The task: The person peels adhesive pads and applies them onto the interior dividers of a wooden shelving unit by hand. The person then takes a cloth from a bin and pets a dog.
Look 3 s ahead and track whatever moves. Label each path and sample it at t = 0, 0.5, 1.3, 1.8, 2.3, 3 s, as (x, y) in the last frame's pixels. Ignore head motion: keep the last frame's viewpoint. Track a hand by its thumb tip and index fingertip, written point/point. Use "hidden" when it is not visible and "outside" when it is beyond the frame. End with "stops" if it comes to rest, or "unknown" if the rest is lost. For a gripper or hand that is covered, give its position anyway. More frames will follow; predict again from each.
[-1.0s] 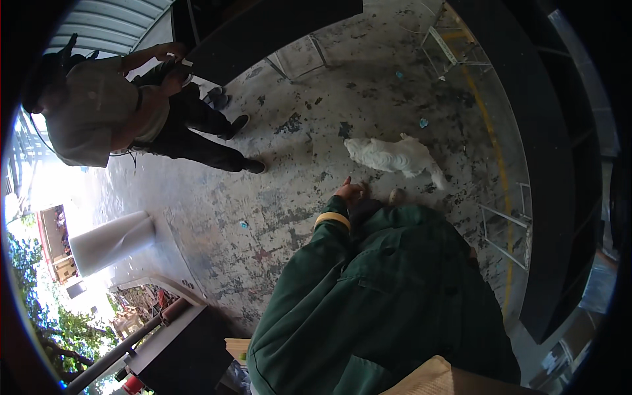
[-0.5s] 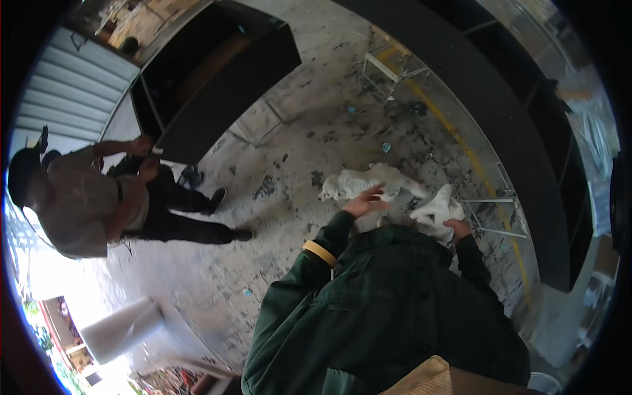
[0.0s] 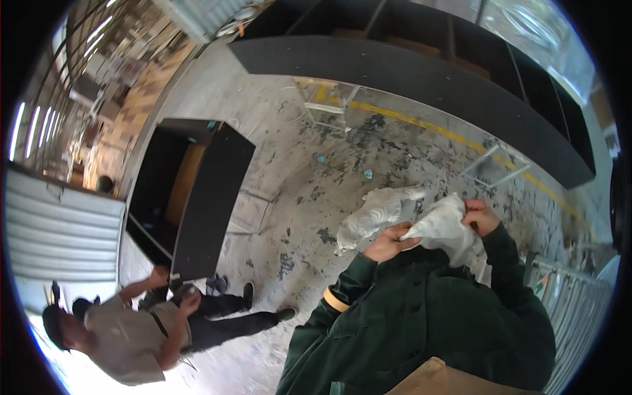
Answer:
white cloth: (443, 227) (441, 202) (482, 95) (468, 62) (378, 33) (351, 18)
left hand: (419, 241)/(418, 237) (447, 195)/(446, 189) (446, 138)/(443, 143) (413, 101)/(412, 105) (281, 61)/(283, 66) (230, 35)/(228, 38)
right hand: (464, 220)/(454, 209) (452, 209)/(434, 191) (489, 80)/(475, 82) (478, 48)/(463, 48) (380, 20)/(375, 22) (356, 6)/(353, 9)

